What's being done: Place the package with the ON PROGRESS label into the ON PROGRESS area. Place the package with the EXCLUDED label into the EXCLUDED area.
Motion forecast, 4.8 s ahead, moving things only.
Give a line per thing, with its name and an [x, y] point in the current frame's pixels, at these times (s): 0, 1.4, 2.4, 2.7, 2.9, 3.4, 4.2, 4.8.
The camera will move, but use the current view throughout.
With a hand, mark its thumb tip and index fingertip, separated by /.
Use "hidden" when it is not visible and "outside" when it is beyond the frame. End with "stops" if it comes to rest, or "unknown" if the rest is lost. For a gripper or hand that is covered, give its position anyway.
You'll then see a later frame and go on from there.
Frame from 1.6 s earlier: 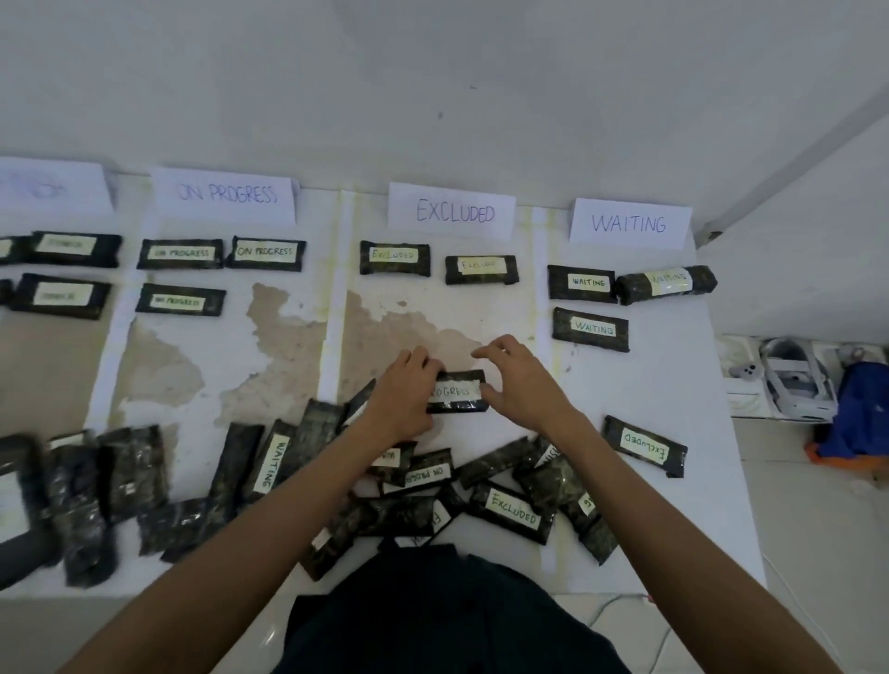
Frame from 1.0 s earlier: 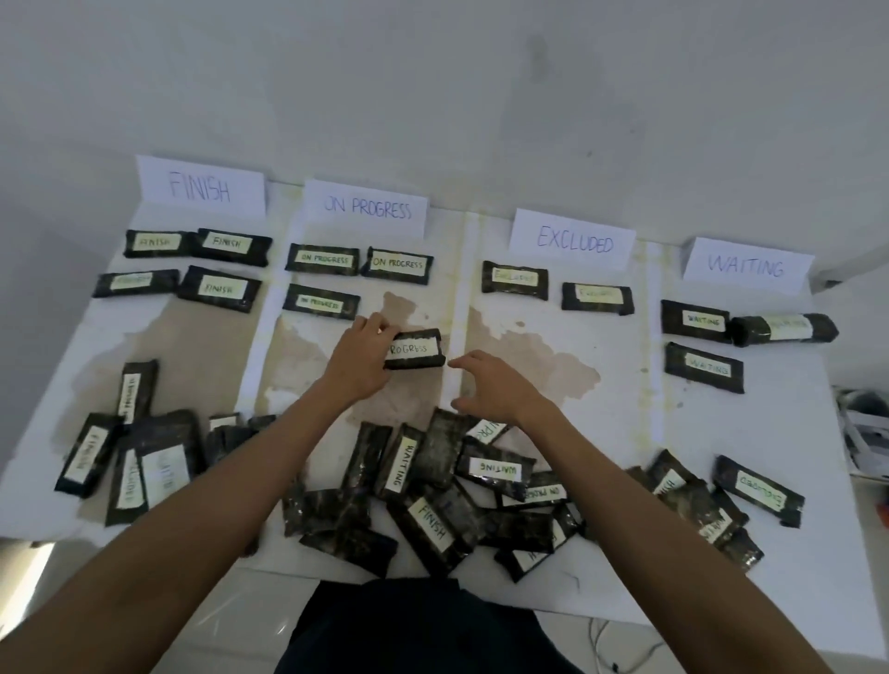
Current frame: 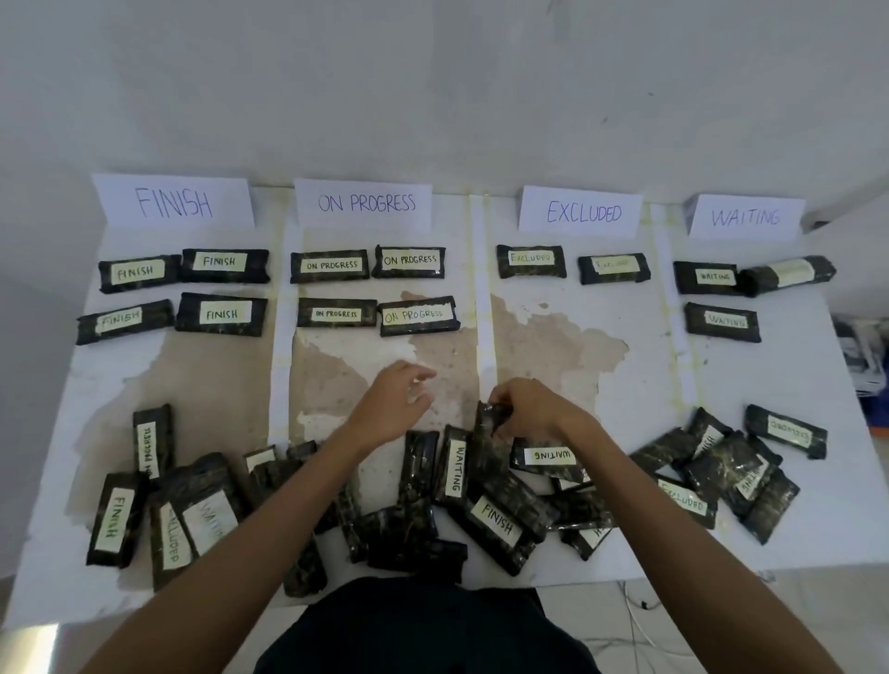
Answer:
black packet labeled EXCLUDED: [488, 439] [493, 380] [542, 303] stops
black packet labeled WAITING: [547, 456] [547, 456] [547, 455] [553, 440] [561, 403] [560, 392] [709, 341] [809, 325]
left hand: [431, 390]/[435, 371] [490, 418]/[488, 352] [532, 341]/[535, 302] [538, 394]/[526, 359] [548, 418]/[524, 381] [569, 417]/[558, 370] [702, 368]/[695, 318] [797, 343]/[802, 308]
right hand: [502, 440]/[494, 423] [526, 384]/[523, 383] [566, 466]/[547, 428] [571, 444]/[566, 429] [571, 420]/[580, 410] [562, 409]/[573, 408] [739, 376]/[733, 376] [803, 437]/[783, 406]

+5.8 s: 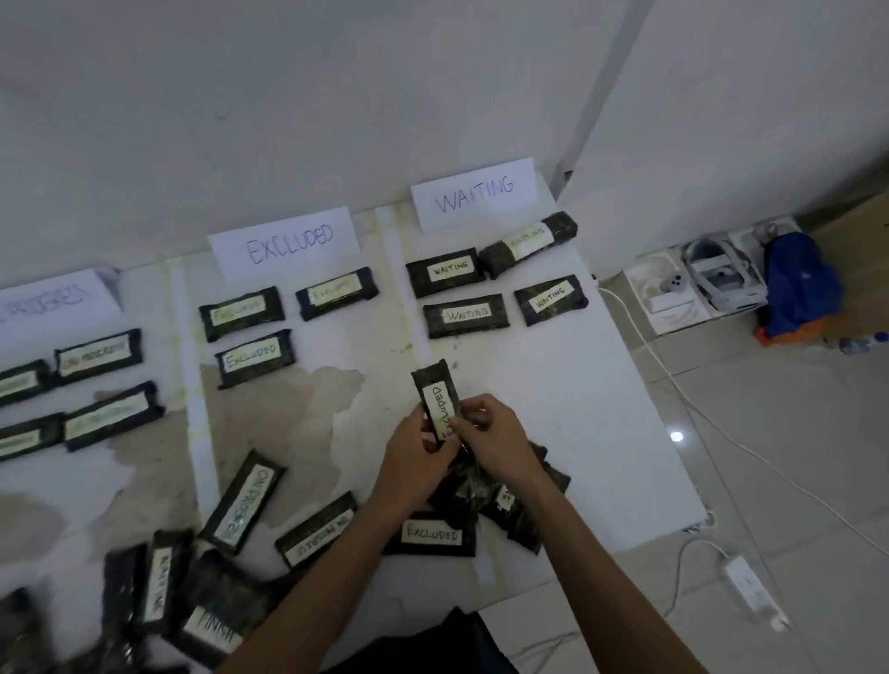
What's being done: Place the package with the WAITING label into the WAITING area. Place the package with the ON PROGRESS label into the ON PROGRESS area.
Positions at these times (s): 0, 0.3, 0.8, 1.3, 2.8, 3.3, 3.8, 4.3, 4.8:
black packet labeled EXCLUDED: [439, 403] [408, 402] [364, 317] [361, 327] stops
slim black packet labeled ON PROGRESS: [394, 490] [394, 490] [394, 490] [389, 495] [257, 474] [128, 464] [124, 456] stops
black packet labeled ON PROGRESS: [243, 502] [243, 502] hidden hidden hidden [241, 506] [248, 510] [138, 524] [58, 500]
left hand: [459, 431]/[451, 399] [419, 429]/[401, 390] [350, 342]/[344, 303] [364, 347]/[357, 319] [244, 495]/[242, 457] [98, 496]/[105, 461] [105, 483]/[106, 442] [112, 587]/[113, 532] [28, 544]/[14, 493]
right hand: [452, 416]/[456, 411] [415, 421]/[416, 425] [417, 413]/[413, 400] [426, 479]/[404, 461] [300, 460]/[304, 435] [246, 497]/[230, 475] [237, 502]/[218, 483] [104, 545]/[131, 506] [106, 548]/[128, 528]

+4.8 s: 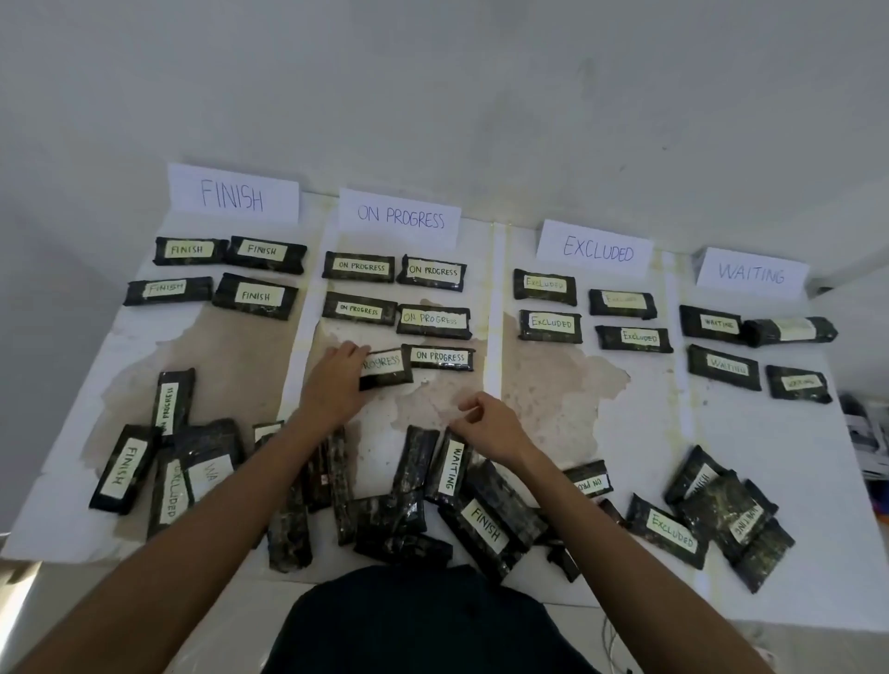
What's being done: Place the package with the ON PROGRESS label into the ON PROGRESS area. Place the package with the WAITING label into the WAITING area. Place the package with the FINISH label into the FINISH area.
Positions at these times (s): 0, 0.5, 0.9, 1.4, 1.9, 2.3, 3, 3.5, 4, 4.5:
black packet labeled ON PROGRESS: [372, 367] [358, 352] stops
black packet labeled WAITING: [449, 467] [447, 458] [441, 456] [460, 434] [529, 456] [673, 453] [735, 403] stops
black packet labeled FINISH: [717, 504] [717, 504] [717, 504] [717, 504] [717, 504] [717, 504] [717, 504] [717, 504] [729, 492] [742, 481]
left hand: [364, 390]/[364, 347] [338, 374]/[354, 335] [385, 441]/[390, 412] [402, 438]/[409, 409] [480, 456]/[486, 426] [589, 434]/[593, 406] [683, 423]/[689, 392] [686, 455]/[687, 421] [695, 467]/[687, 440] [694, 490]/[713, 438]
right hand: [451, 419]/[459, 412] [427, 468]/[467, 433] [416, 476]/[467, 425] [440, 443]/[464, 423] [514, 487]/[527, 450] [684, 474]/[672, 419] [751, 421]/[734, 390] [748, 483]/[720, 445] [749, 499]/[722, 477] [753, 472]/[727, 458]

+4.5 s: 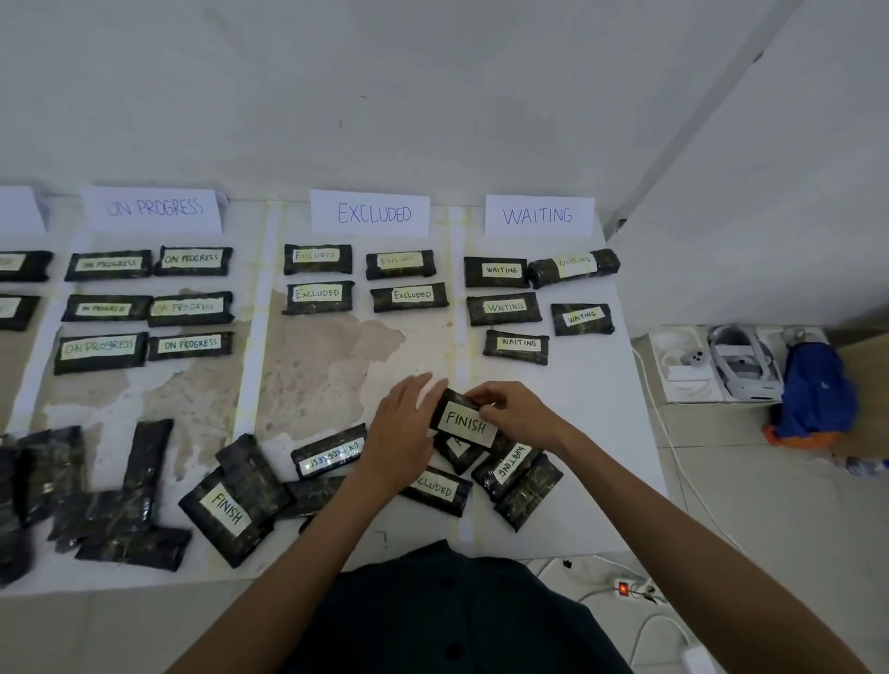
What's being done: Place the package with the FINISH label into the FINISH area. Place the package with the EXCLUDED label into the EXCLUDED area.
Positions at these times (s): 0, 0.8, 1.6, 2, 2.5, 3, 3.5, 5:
black packet labeled FINISH: [468, 421] [299, 431] outside outside outside outside stops
long narrow packet labeled EXCLUDED: [68, 470] [68, 470] [68, 470] [68, 470] [68, 470] [39, 469] [34, 436] [312, 337]
left hand: [427, 438]/[441, 383] [275, 453]/[284, 397] outside outside outside outside [11, 469]/[23, 429] [256, 429]/[260, 397]
right hand: [484, 411]/[463, 401] [324, 400]/[319, 384] [44, 417]/[46, 404] [34, 422]/[40, 409] [38, 424]/[56, 401] [20, 442]/[48, 417] [56, 433]/[46, 406] [326, 450]/[309, 429]

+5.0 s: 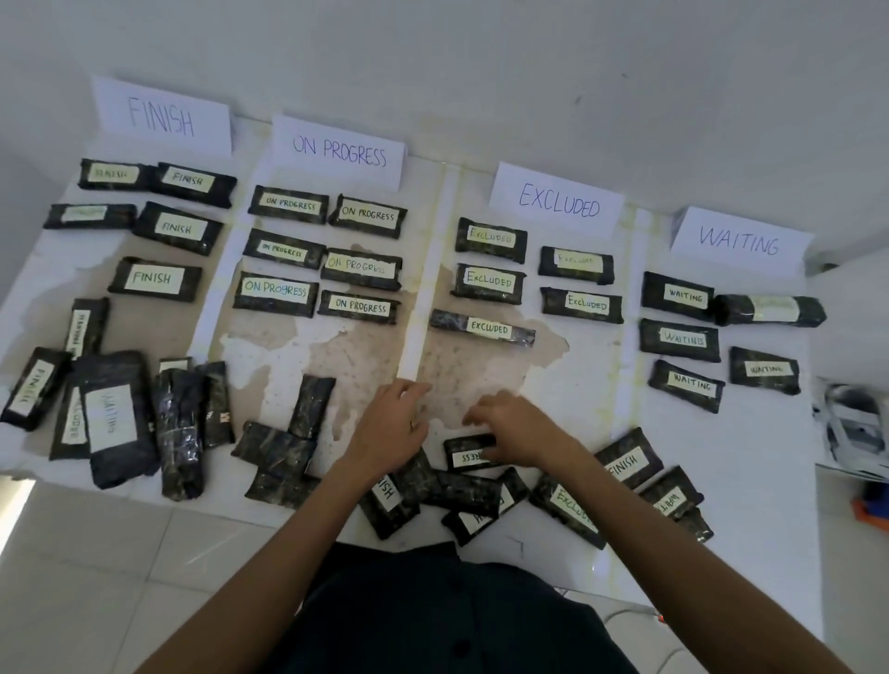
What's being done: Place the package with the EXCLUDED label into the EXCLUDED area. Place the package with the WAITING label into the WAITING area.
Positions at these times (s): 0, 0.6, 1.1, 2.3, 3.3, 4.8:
black packet labeled ON PROGRESS: [479, 452] [431, 385] [357, 345] [355, 338] stops
wide black packet labeled WAITING: [415, 475] [415, 475] [415, 475] [415, 414] [517, 419] [783, 414]
left hand: [424, 414]/[428, 380] [430, 421]/[420, 375] [331, 356]/[352, 327] [356, 422]/[375, 373] [500, 445]/[512, 390] [770, 430]/[781, 392]
right hand: [483, 450]/[466, 422] [422, 388]/[438, 375] [390, 411]/[405, 393] [409, 425]/[401, 396] [560, 438]/[578, 423] [681, 488]/[693, 474]

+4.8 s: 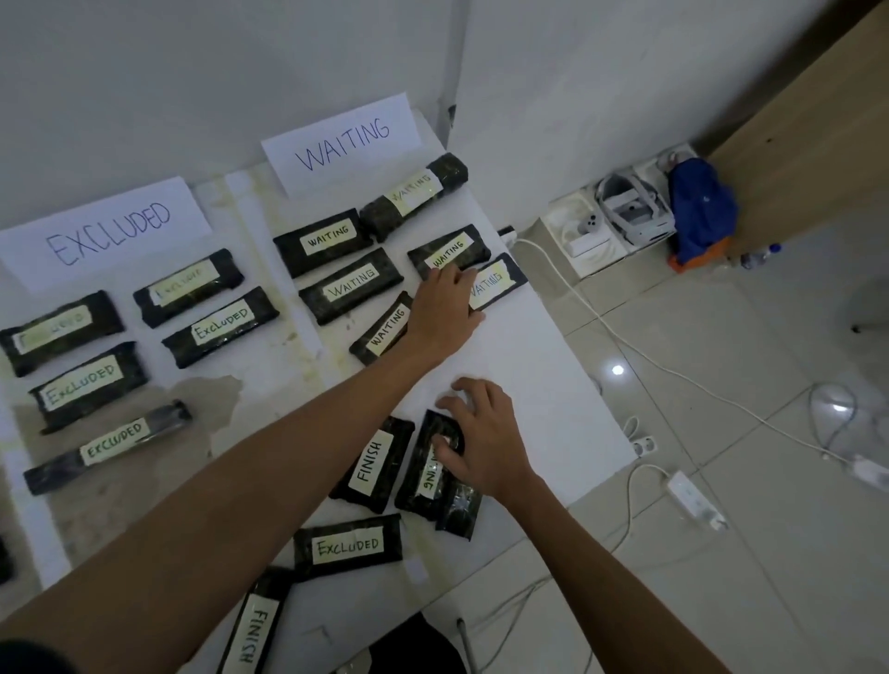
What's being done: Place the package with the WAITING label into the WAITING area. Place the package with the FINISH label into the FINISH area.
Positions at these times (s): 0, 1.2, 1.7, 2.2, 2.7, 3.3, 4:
black packet labeled WAITING: [431, 467] [404, 408] [430, 375] [418, 371] [426, 366] stops
black packet labeled FINISH: [372, 461] [372, 461] [372, 461] [364, 451] [166, 533] outside outside
left hand: [482, 310]/[470, 266] [382, 415]/[381, 412] [366, 423]/[349, 399] [375, 490]/[341, 417] [161, 589]/[157, 490] outside outside
right hand: [437, 433]/[444, 406] [399, 460]/[400, 390] [463, 384]/[432, 364] [422, 421]/[407, 381] [230, 530]/[203, 488] outside outside

